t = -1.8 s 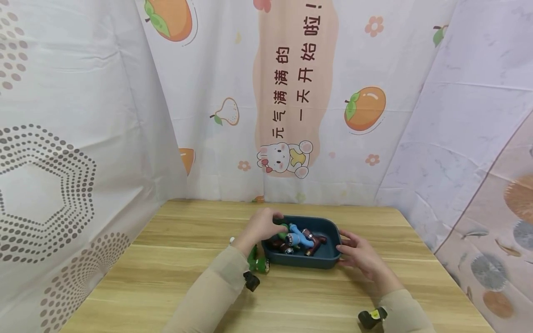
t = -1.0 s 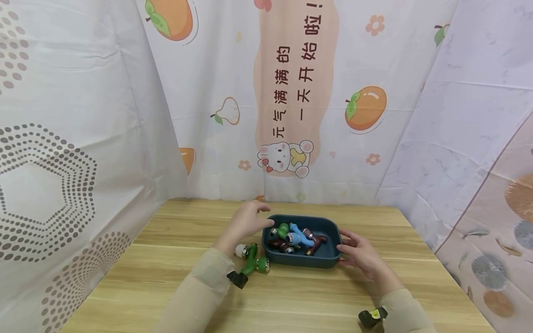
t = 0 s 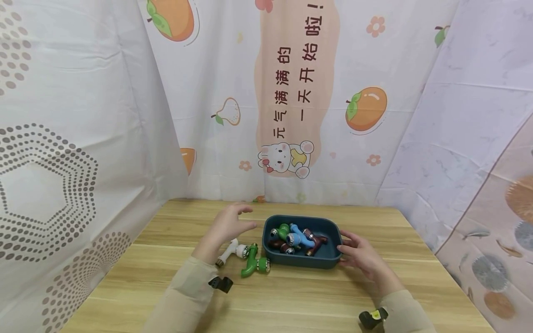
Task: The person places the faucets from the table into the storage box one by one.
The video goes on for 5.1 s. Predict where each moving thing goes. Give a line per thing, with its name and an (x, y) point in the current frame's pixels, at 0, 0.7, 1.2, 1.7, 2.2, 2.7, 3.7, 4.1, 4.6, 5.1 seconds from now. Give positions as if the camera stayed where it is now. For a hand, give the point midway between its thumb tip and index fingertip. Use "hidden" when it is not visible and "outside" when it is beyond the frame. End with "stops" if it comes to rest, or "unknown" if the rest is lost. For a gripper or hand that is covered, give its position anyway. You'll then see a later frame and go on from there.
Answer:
left hand: (253, 218) (239, 221) (233, 226) (228, 232) (226, 242) (229, 249) (229, 252) (229, 252) (229, 253) (228, 245)

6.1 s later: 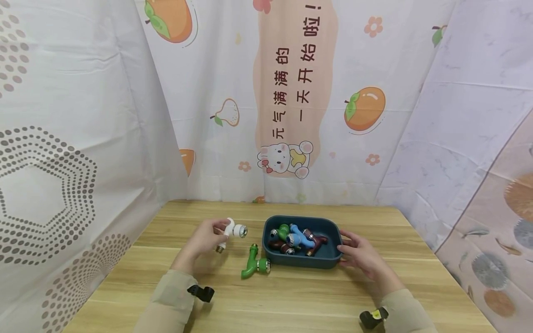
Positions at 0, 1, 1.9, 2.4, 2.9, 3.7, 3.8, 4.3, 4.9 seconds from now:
white faucet: (232, 229) (232, 226) (241, 228) (248, 227) (256, 225) (267, 218) (268, 218) (276, 216) (285, 214)
left hand: (226, 233) (226, 229) (235, 231) (243, 229) (251, 226) (263, 219) (264, 219) (272, 216) (282, 214)

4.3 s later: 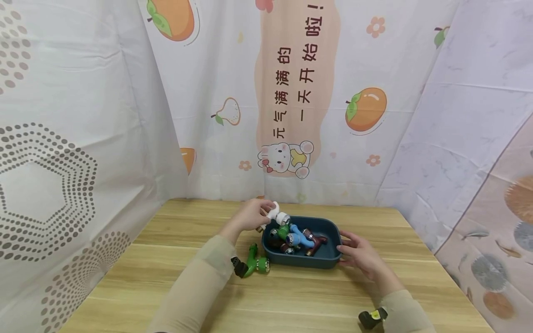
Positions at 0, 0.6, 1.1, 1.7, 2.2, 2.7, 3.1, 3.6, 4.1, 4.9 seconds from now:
white faucet: (276, 216) (285, 213) (291, 218) (294, 226) stops
left hand: (272, 216) (282, 213) (288, 218) (291, 220) (289, 220) (289, 217) (286, 213) (283, 209) (276, 211) (264, 215)

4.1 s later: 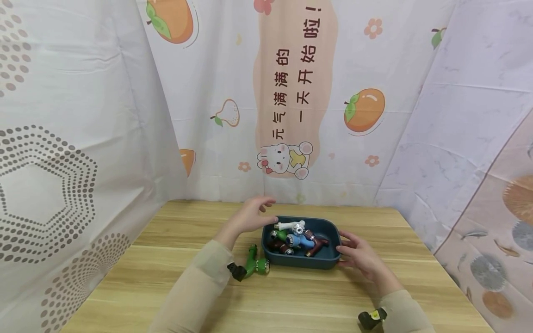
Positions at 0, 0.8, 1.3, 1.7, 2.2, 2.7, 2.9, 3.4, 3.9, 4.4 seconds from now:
left hand: (276, 211) (263, 215) (257, 219) (252, 224) (250, 232) (251, 240) (250, 243) (250, 249) (252, 256) (254, 263)

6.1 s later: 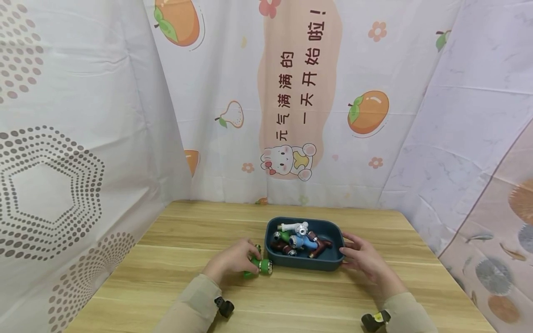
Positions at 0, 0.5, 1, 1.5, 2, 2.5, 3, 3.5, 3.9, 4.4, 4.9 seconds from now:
green faucet: (257, 265) (256, 265) (256, 266) (256, 265) (253, 258) (250, 247) (247, 240) (245, 238) (250, 239) (262, 237) (273, 234)
left hand: (257, 271) (256, 272) (255, 274) (255, 274) (253, 265) (250, 254) (247, 245) (246, 243) (250, 244) (263, 242) (274, 240)

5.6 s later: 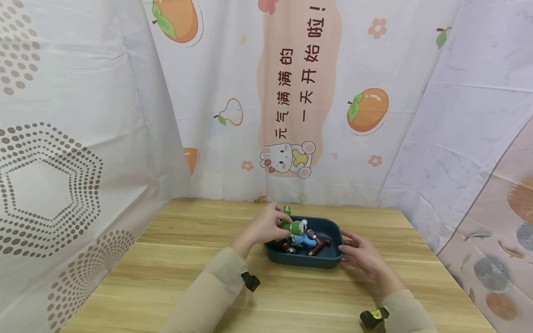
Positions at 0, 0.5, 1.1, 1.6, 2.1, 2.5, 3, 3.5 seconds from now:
green faucet: (289, 227) (301, 225) (312, 227) (317, 229) (319, 242) (323, 246) stops
left hand: (290, 231) (301, 230) (313, 233) (318, 236) (319, 237) (320, 233) (312, 222) (296, 212)

